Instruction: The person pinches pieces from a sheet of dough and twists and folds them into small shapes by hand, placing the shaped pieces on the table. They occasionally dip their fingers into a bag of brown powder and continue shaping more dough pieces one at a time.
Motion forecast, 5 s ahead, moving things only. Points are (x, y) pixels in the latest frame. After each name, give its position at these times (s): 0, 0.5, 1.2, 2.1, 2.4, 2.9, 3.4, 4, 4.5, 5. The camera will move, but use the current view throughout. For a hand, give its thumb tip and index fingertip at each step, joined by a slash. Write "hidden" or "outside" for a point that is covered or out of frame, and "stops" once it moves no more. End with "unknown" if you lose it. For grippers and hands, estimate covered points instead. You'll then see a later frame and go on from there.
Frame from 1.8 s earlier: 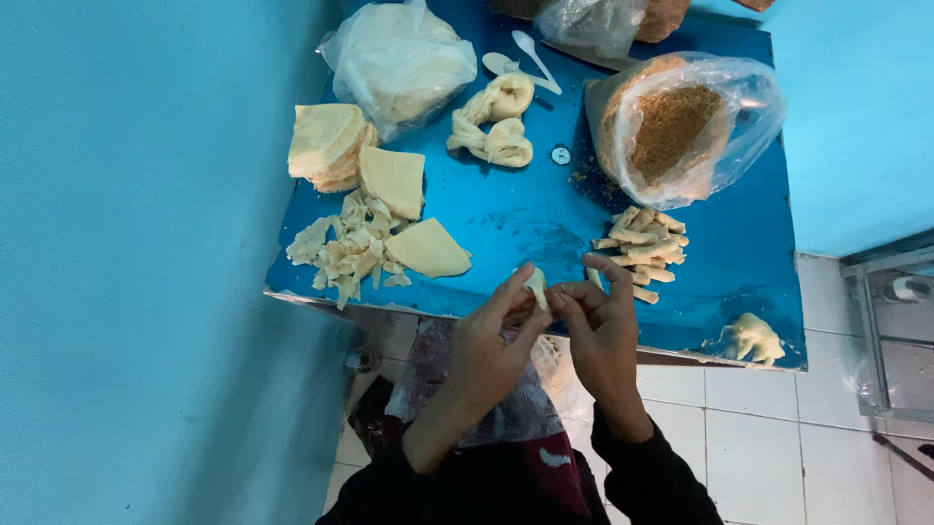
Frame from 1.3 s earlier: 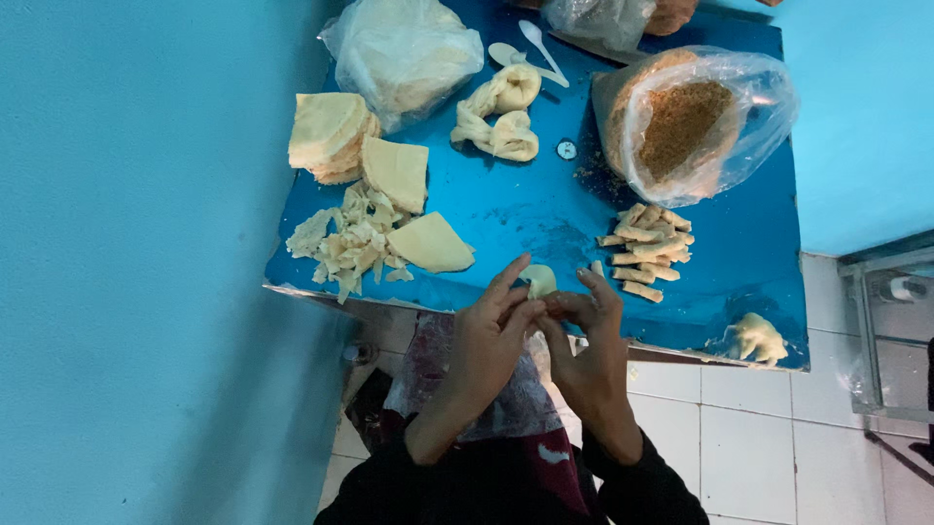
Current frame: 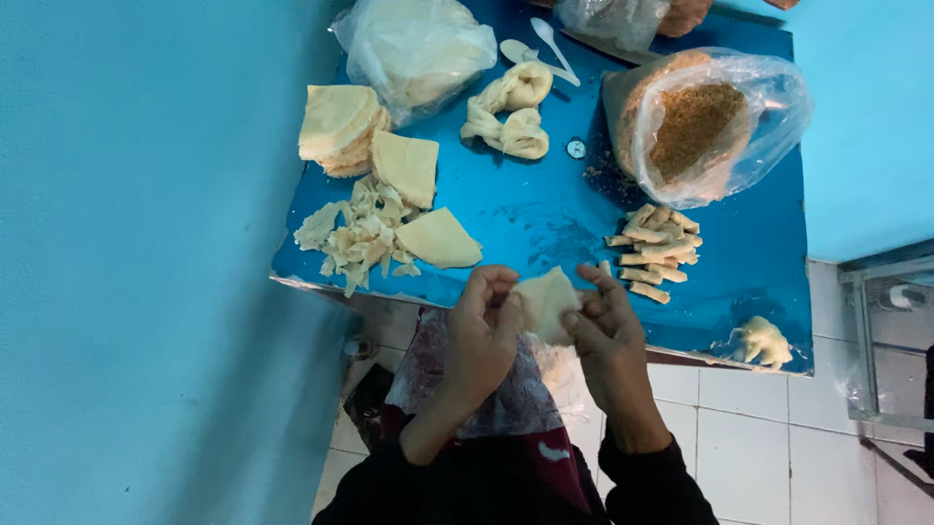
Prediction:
thin triangular dough wrapper: (547, 305) (574, 268) (564, 297) (564, 297) (564, 297) (564, 297) (564, 297) (564, 297) (560, 295) (570, 297)
left hand: (516, 296)/(516, 278) (445, 240)/(446, 217) (545, 332)/(547, 315) (542, 333)/(552, 313) (545, 332)/(554, 312) (544, 332)/(551, 313) (547, 332)/(551, 310) (534, 305)/(520, 293) (535, 301)/(526, 299) (538, 316)/(546, 300)
right hand: (567, 317)/(580, 271) (587, 286)/(601, 241) (680, 287)/(696, 250) (604, 305)/(563, 271) (602, 287)/(589, 258) (697, 213)/(683, 186) (652, 136)/(713, 78) (564, 282)/(571, 265) (593, 312)/(595, 268) (609, 315)/(613, 262)

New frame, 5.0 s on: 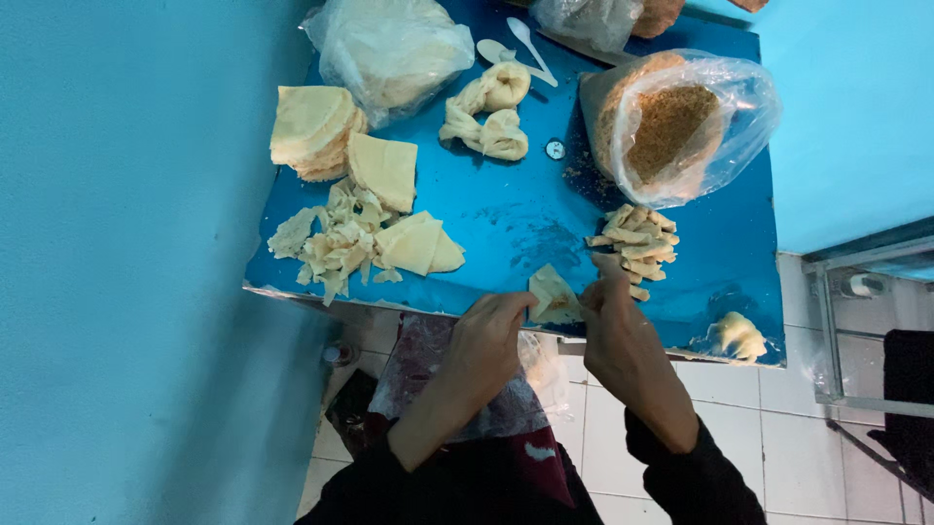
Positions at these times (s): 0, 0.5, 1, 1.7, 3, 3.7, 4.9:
thin triangular dough wrapper: (409, 242) (409, 242) (409, 242) (409, 242) (423, 240) (417, 242) (545, 282)
left hand: (521, 317)/(529, 301) (522, 310)/(535, 301) (533, 323)/(538, 307) (524, 303)/(538, 279) (418, 235)/(412, 214) (392, 217)/(405, 202) (518, 269)/(522, 275)
right hand: (591, 313)/(594, 261) (562, 337)/(572, 270) (562, 302)/(559, 249) (569, 299)/(565, 241) (660, 237)/(684, 197) (460, 225)/(474, 177) (577, 288)/(596, 244)

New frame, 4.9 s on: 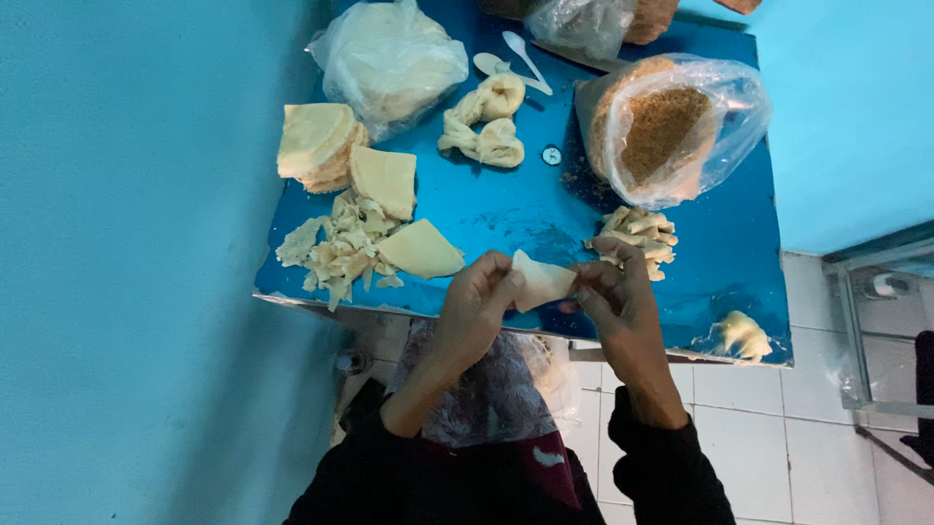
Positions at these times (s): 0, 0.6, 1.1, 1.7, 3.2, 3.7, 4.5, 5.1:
thin triangular dough wrapper: (540, 281) (531, 295) (531, 295) (531, 295) (531, 295) (531, 295) (533, 297) (538, 301)
left hand: (520, 273)/(524, 279) (520, 311)/(519, 290) (538, 349)/(543, 315) (519, 344)/(541, 314) (518, 333)/(527, 314) (512, 311)/(502, 301) (524, 312)/(520, 305) (516, 329)/(538, 305)
right hand: (579, 290)/(597, 246) (622, 298)/(612, 258) (592, 298)/(550, 261) (596, 293)/(555, 265) (633, 129)/(685, 76) (540, 296)/(546, 283) (577, 326)/(577, 273) (592, 323)/(591, 266)

